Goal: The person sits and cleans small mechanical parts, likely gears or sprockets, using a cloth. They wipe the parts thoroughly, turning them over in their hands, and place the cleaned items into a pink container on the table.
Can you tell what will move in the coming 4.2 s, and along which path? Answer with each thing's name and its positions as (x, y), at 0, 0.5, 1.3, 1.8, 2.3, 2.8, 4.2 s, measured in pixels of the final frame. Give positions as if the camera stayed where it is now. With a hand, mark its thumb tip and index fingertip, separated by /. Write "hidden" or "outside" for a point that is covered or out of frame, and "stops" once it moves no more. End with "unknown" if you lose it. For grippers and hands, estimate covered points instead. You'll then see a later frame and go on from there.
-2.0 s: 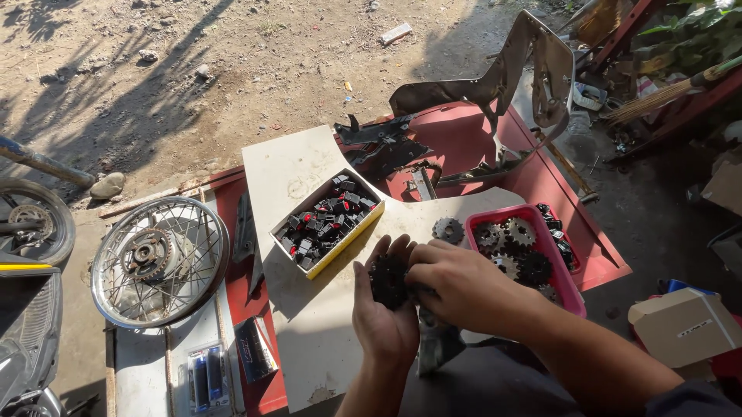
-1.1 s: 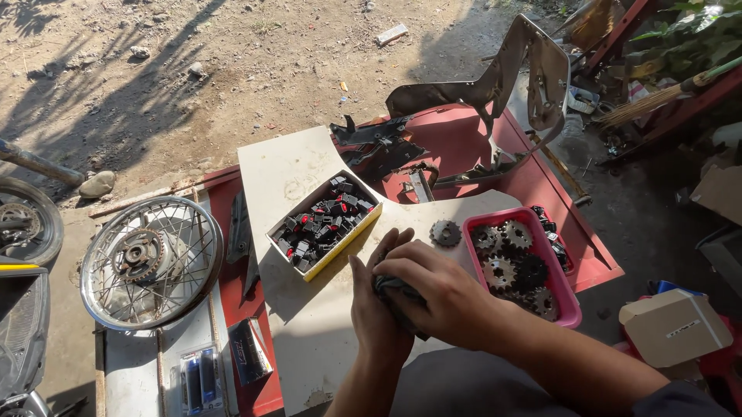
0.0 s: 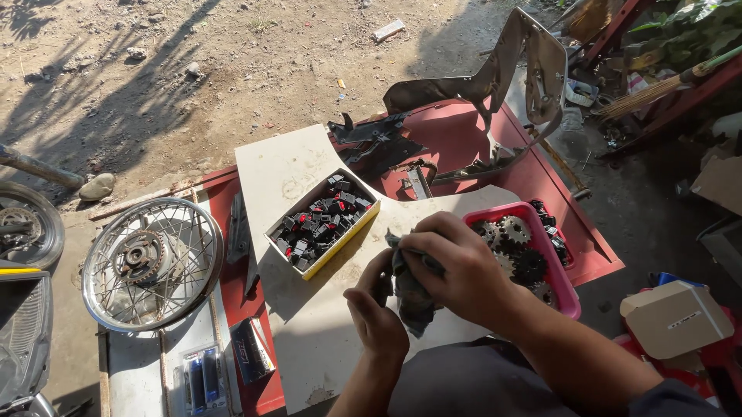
dark grey-green cloth: (413, 290) (407, 317) (408, 306) (414, 305) (389, 320) (382, 309) (401, 316)
black sprocket: (386, 281) (384, 281) (380, 281) (380, 275) (375, 269) (373, 271) (381, 276)
left hand: (348, 298)/(399, 251) (358, 292)/(408, 272) (353, 263)/(400, 245) (348, 255)/(389, 235) (343, 258)/(379, 240) (345, 260)/(377, 241) (354, 257)/(390, 239)
right hand: (408, 260)/(404, 244) (396, 295)/(394, 277) (400, 267)/(385, 249) (409, 271)/(395, 251) (411, 321)/(371, 302) (394, 310)/(375, 290) (416, 301)/(398, 283)

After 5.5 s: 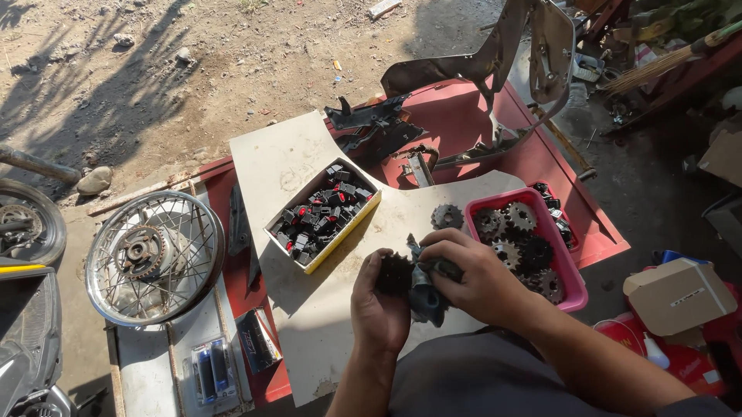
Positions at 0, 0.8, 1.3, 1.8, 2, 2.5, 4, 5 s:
dark grey-green cloth: (427, 292) (404, 312) (392, 290) (400, 291) (400, 289) (399, 284) (394, 286) (420, 273)
left hand: (372, 259)/(388, 253) (371, 266)/(408, 250) (364, 262)/(393, 238) (374, 260)/(411, 240) (369, 258)/(409, 239) (361, 260)/(410, 241) (363, 253)/(394, 251) (391, 268)/(431, 256)
right hand: (433, 277)/(423, 261) (410, 309)/(393, 292) (395, 326)/(373, 290) (406, 294)/(392, 270) (408, 299)/(390, 280) (406, 303)/(390, 291) (395, 284)/(385, 271) (427, 262)/(417, 244)

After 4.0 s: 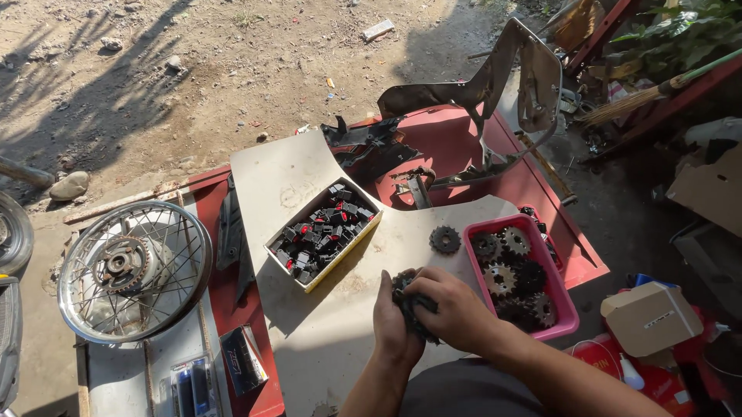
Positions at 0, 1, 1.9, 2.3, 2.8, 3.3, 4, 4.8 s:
dark grey-green cloth: (416, 310) (444, 297) (448, 321) (439, 324) (442, 318) (448, 308) (445, 337) (454, 322)
black sprocket: (406, 288) hidden (441, 293) (433, 294) (430, 292) (431, 307) (432, 296) (438, 300)
left hand: (380, 275)/(412, 273) (415, 293)/(454, 279) (421, 294)/(459, 282) (404, 298)/(446, 278) (401, 303)/(435, 274) (411, 305)/(452, 289) (393, 300)/(419, 268) (420, 300)/(438, 276)
right hand: (417, 308)/(406, 295) (449, 285)/(439, 268) (443, 324)/(435, 306) (437, 327)/(428, 317) (443, 315)/(438, 301) (455, 298)/(450, 285) (449, 332)/(442, 323) (445, 313)/(439, 296)

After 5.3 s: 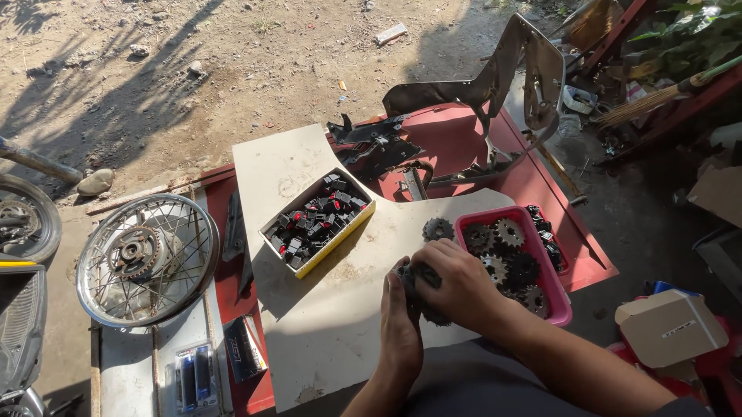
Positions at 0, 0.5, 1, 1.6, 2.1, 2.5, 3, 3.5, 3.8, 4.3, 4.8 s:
dark grey-green cloth: (424, 292) (423, 305) (416, 310) (419, 284) (411, 305) (408, 303) (403, 311) (414, 323) (439, 299) (417, 309) (427, 333)
black sprocket: (405, 281) (408, 278) (407, 275) (407, 285) (405, 276) (401, 276) (399, 276) (395, 279) (400, 291) (399, 297) (406, 282)
left hand: (388, 278)/(416, 260) (392, 277)/(416, 261) (382, 279)/(408, 261) (388, 279)/(424, 263) (376, 281)/(411, 262) (365, 280)/(407, 257) (356, 281)/(401, 255) (383, 275)/(393, 258) (409, 314)/(412, 273) (412, 301)/(406, 278) (413, 292)/(404, 265)
right hand: (418, 278)/(417, 267) (413, 291)/(413, 284) (407, 303)/(402, 295) (422, 275)/(418, 264) (406, 305)/(401, 298) (406, 299)/(402, 289) (401, 313)/(394, 304) (410, 314)/(401, 301) (437, 277)/(424, 256) (414, 290)/(405, 272) (415, 307)/(409, 309)

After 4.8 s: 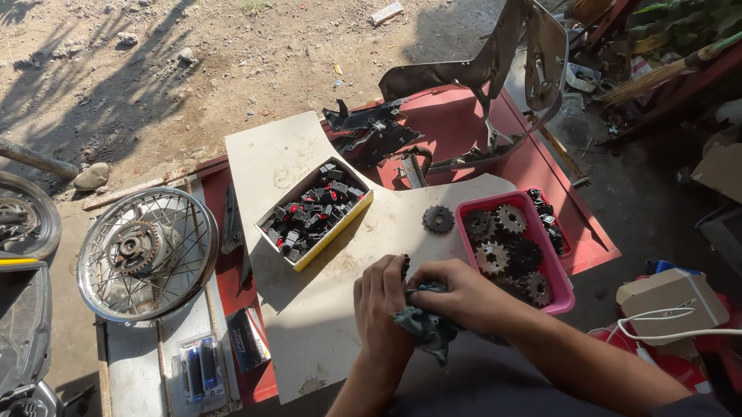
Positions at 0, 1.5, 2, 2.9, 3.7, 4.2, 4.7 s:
dark grey-green cloth: (427, 324) (522, 224) (511, 222) (481, 218) (414, 231) (413, 245) (408, 229)
black sprocket: (405, 273) (514, 213) hidden hidden (489, 227) stops
grey metal sprocket: (480, 225) hidden hidden hidden (410, 253) (412, 265) (400, 268)
left hand: (412, 283)/(402, 256) (499, 236)/(514, 202) (481, 232)/(485, 216) (463, 194)/(474, 189) (409, 241)/(404, 237) (392, 250)/(399, 243) (371, 247)/(394, 224)
right hand: (414, 299)/(408, 300) (528, 222)/(529, 209) (517, 220)/(519, 212) (471, 218)/(469, 188) (417, 238)/(407, 222) (420, 250)/(408, 229) (427, 229)/(418, 221)

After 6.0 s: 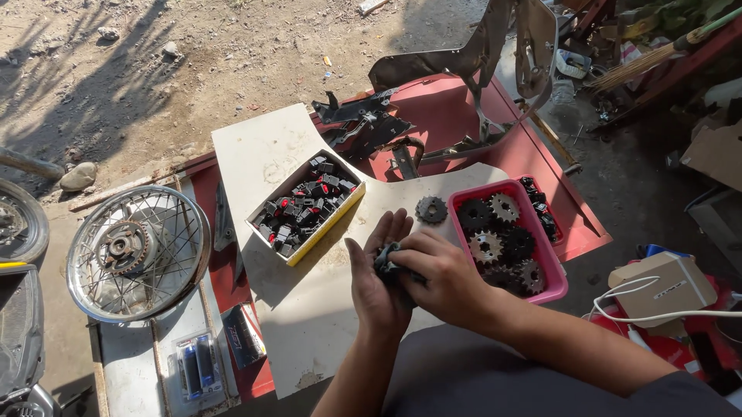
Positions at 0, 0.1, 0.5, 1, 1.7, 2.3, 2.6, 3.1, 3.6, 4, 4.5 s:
dark grey-green cloth: (394, 269) (404, 253) (402, 255) (397, 273) (391, 268) (383, 269) (387, 288) (400, 263) (411, 284) (437, 237) (423, 279)
grey metal sprocket: (387, 265) (393, 267) (392, 269) (388, 270) (382, 269) (378, 268) (375, 262) (387, 271) (389, 269) (409, 252) (405, 248)
left hand: (346, 244)/(390, 213) (354, 246)/(399, 216) (347, 250)/(400, 218) (339, 248)/(392, 217) (331, 247)/(386, 216) (328, 247)/(387, 216) (319, 243)/(379, 213) (332, 245)/(395, 216) (355, 241)/(389, 232) (384, 247)/(408, 228) (395, 256)/(407, 227)
right hand: (403, 275)/(387, 258) (405, 257)/(395, 239) (404, 260)/(395, 241) (397, 270)/(387, 261) (391, 264)/(385, 258) (388, 266)/(376, 264) (388, 284)/(378, 285) (404, 258)/(397, 256) (420, 295)/(406, 278) (434, 248)/(433, 226) (418, 280)/(406, 262)

